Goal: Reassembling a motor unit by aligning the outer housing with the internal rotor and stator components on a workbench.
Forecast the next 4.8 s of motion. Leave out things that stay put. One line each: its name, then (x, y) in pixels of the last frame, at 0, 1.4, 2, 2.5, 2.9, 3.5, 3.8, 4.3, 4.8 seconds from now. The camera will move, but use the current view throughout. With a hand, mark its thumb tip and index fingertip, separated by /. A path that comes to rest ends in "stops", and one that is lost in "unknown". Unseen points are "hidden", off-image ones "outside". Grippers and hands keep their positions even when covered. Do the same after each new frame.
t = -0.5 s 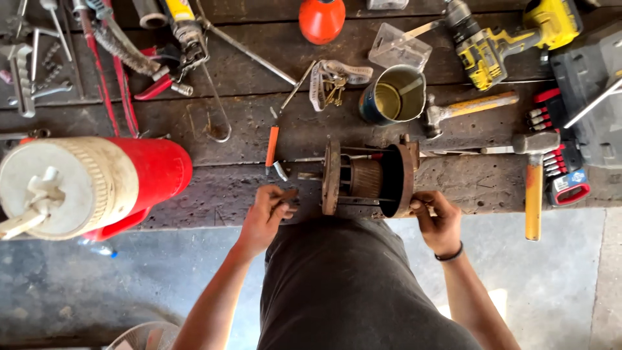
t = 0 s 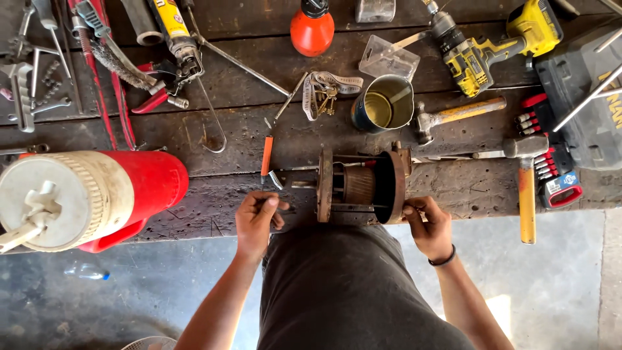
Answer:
left hand: (274, 199)/(276, 197) (316, 208)/(316, 199) stops

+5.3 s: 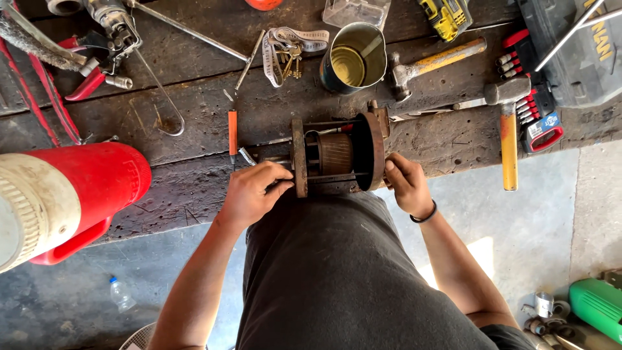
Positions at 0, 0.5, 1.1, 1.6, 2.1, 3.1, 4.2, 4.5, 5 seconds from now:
rusty motor assembly with round end plates: (338, 154) (338, 153) (334, 156) (341, 161) (339, 155) (342, 181) (373, 197) (324, 186) (262, 173)
left hand: (291, 180)/(293, 176) (297, 181)/(294, 175) (291, 179)/(287, 165) (284, 178)/(273, 179) (288, 174)/(286, 158) (294, 202)/(289, 191) (385, 205)/(375, 200) (260, 176)/(265, 173) (205, 199)/(211, 186)
right hand: (389, 163)/(385, 176) (343, 179)/(344, 173) (347, 170)/(348, 167) (387, 153)/(386, 138) (385, 142)/(386, 147) (378, 198)/(398, 168) (381, 226)/(392, 192) (315, 240)/(321, 208) (356, 221)/(353, 216)

